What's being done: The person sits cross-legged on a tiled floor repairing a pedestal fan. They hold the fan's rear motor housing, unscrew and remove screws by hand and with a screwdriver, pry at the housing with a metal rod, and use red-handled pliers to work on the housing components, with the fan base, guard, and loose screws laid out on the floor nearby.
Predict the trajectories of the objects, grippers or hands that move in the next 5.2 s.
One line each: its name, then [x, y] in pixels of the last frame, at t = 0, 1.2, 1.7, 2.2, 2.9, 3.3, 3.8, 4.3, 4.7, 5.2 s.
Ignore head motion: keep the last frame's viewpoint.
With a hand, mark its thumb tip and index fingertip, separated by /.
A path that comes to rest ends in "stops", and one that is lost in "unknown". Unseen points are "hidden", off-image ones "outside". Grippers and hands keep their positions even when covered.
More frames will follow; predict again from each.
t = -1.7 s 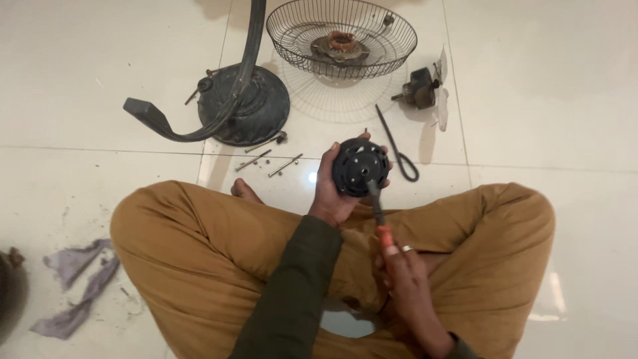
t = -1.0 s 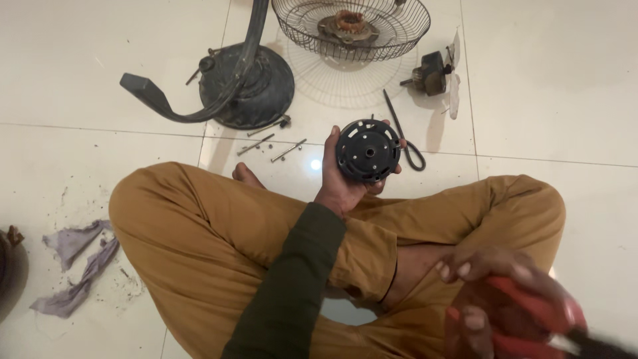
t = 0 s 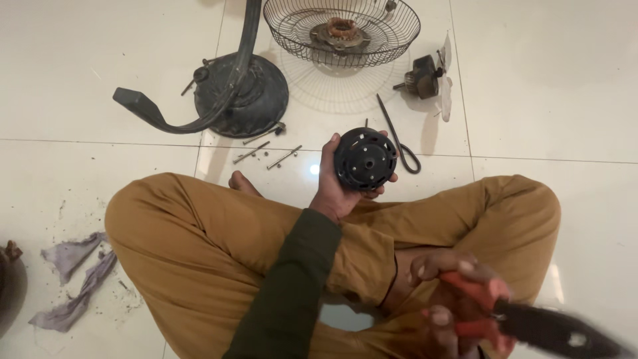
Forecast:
round black motor housing: [365, 160] [363, 165] [365, 166] [370, 166] [375, 167] [372, 162] [370, 164] stops
red-handled pliers: [499, 316] [456, 236] [423, 222] [406, 215] [509, 299] [424, 234] [407, 217] [418, 197] [427, 191] [426, 188]
left hand: [333, 133]/[385, 133] [338, 139]/[380, 139] [342, 136]/[385, 136] [351, 134]/[385, 132] [353, 136]/[388, 131] [339, 132]/[381, 132] [355, 140]/[381, 125] [366, 148]/[379, 131] stops
right hand: [428, 292]/[436, 253] [425, 256]/[430, 226] [412, 254]/[411, 218] [398, 246]/[392, 229] [438, 284]/[449, 238] [392, 267]/[387, 237] [397, 243]/[420, 210] [419, 211]/[424, 183] [433, 207]/[434, 177] [430, 204]/[430, 178]

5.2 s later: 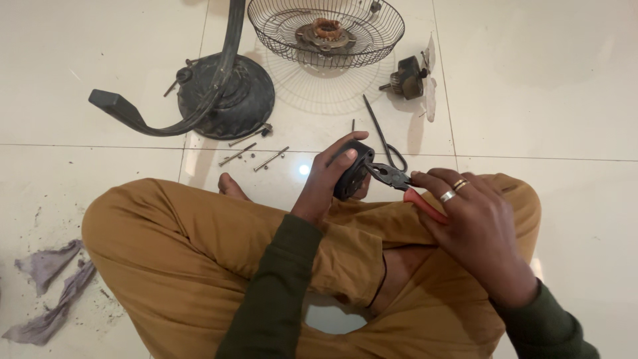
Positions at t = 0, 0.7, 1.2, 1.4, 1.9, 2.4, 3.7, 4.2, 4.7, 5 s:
red-handled pliers: [412, 190] [452, 207] [423, 245] [366, 231] [385, 239] [403, 252] [409, 258] [365, 215] [427, 229] [374, 220]
left hand: [352, 151]/[369, 139] [334, 143]/[370, 135] [328, 141]/[366, 133] [324, 138]/[361, 132] [331, 141]/[366, 132] [330, 142]/[362, 132] [337, 140]/[376, 131] [335, 139]/[373, 131] [319, 139]/[357, 128] [318, 137]/[358, 126]
right hand: [416, 206]/[415, 180] [436, 224]/[451, 201] [376, 242]/[374, 230] [346, 248]/[345, 244] [361, 256]/[354, 241] [370, 261]/[372, 241] [375, 250]/[375, 236] [349, 241]/[348, 256] [388, 233]/[388, 219] [353, 242]/[347, 226]

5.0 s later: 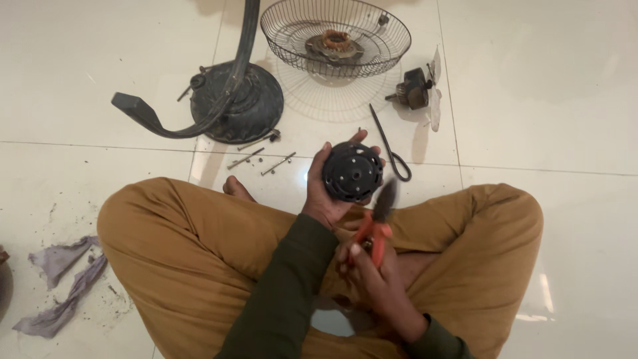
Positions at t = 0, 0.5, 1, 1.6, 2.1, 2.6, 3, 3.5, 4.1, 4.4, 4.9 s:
round black motor housing: [353, 173] [352, 171] [344, 165] [349, 170] [365, 179] [357, 173] [355, 173] [362, 178] [361, 178] [356, 174] [348, 171]
red-handled pliers: [377, 224] [370, 214] [368, 225] [378, 231] [359, 231] [364, 213] [371, 207] [380, 215] [376, 211] [377, 210] [394, 228]
left hand: [325, 143]/[364, 133] [324, 142]/[359, 134] [313, 145]/[346, 133] [315, 144]/[356, 132] [332, 142]/[376, 144] [321, 142]/[365, 137] [321, 141]/[366, 138] [327, 141]/[373, 142] [331, 141]/[374, 142] [325, 142]/[366, 137] [317, 144]/[358, 137]
right hand: [356, 246]/[351, 230] [357, 244]/[348, 242] [353, 249]/[348, 262] [362, 247]/[362, 222] [352, 255]/[339, 251] [355, 240]/[351, 250] [366, 229]/[359, 241] [366, 238]/[361, 232] [360, 234]/[357, 227] [361, 236]/[357, 229] [365, 247]/[362, 232]

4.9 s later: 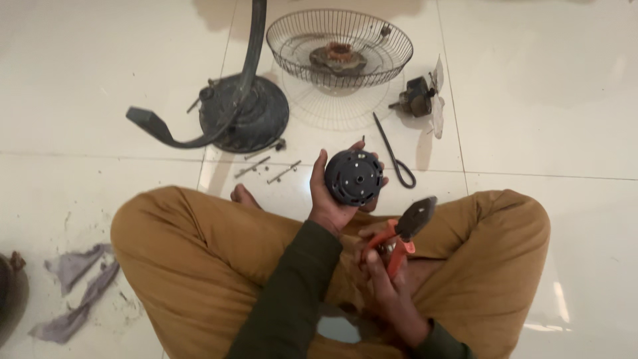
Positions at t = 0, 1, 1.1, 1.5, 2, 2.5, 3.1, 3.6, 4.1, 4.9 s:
red-handled pliers: [401, 234] [369, 218] [397, 223] [396, 233] [375, 223] [382, 223] [391, 232] [395, 229] [365, 222] [361, 230]
left hand: [323, 152]/[363, 144] [321, 155]/[355, 146] [322, 155]/[356, 147] [327, 154]/[362, 146] [336, 153]/[372, 154] [336, 152]/[372, 153] [324, 153]/[363, 147] [317, 153]/[357, 144] [310, 154]/[346, 142] [317, 153]/[353, 142]
right hand: [371, 253]/[368, 238] [366, 247]/[365, 262] [379, 245]/[373, 249] [377, 257]/[380, 231] [364, 253]/[362, 250] [368, 248]/[367, 251] [370, 253]/[364, 247] [373, 248]/[381, 223] [354, 256]/[353, 266] [352, 262]/[350, 264]

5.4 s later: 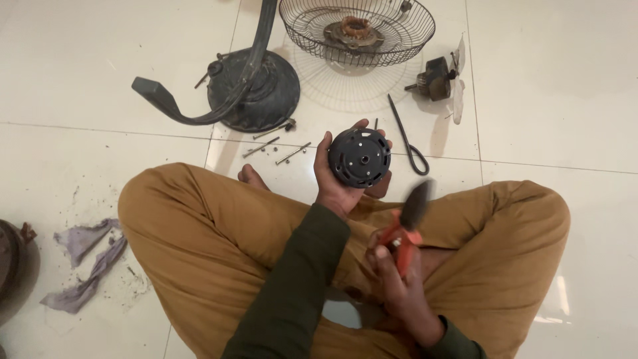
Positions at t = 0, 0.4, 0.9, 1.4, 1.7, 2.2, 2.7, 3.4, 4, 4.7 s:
red-handled pliers: [405, 229] [362, 215] [377, 214] [414, 215] [410, 211] [369, 219] [371, 212] [376, 224] [373, 237] [546, 333]
left hand: [327, 134]/[366, 123] [318, 135]/[357, 121] [318, 135]/[357, 121] [327, 134]/[367, 125] [328, 135]/[369, 126] [314, 136]/[353, 121] [313, 135]/[351, 122] [328, 134]/[370, 124] [340, 133]/[379, 118] [343, 139]/[374, 127]
right hand: [377, 247]/[372, 246] [357, 250]/[358, 271] [361, 243]/[367, 261] [385, 237]/[377, 233] [382, 235]/[375, 231] [356, 254]/[353, 253] [362, 246]/[351, 252] [363, 250]/[357, 242] [356, 251]/[348, 242] [447, 294]/[443, 266]

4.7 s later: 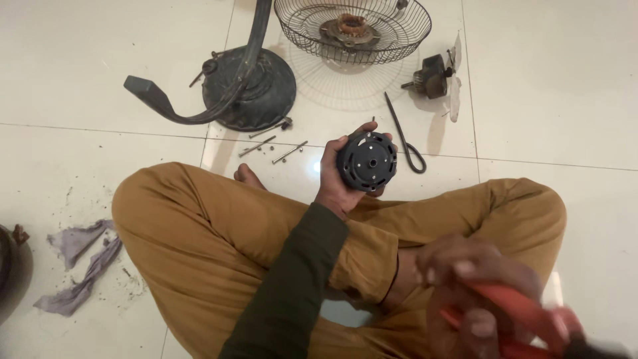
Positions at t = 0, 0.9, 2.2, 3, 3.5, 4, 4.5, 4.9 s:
round black motor housing: [367, 162] [368, 164] [372, 165] [375, 168] stops
red-handled pliers: [550, 332] [500, 253] [562, 348] [483, 292] [487, 256] [395, 217] [378, 214] [529, 295]
left hand: [342, 138]/[373, 125] [346, 137]/[378, 126] [352, 139]/[372, 133] [358, 139]/[381, 134] [358, 141]/[380, 134] [357, 138]/[379, 126] [359, 141]/[378, 139] [360, 144]/[382, 139]
right hand: [450, 295]/[445, 266] [428, 272]/[435, 246] [521, 342]/[513, 288] [417, 245]/[409, 231] [440, 263]/[441, 235] [384, 236]/[382, 218] [367, 226]/[358, 234] [454, 278]/[450, 256]

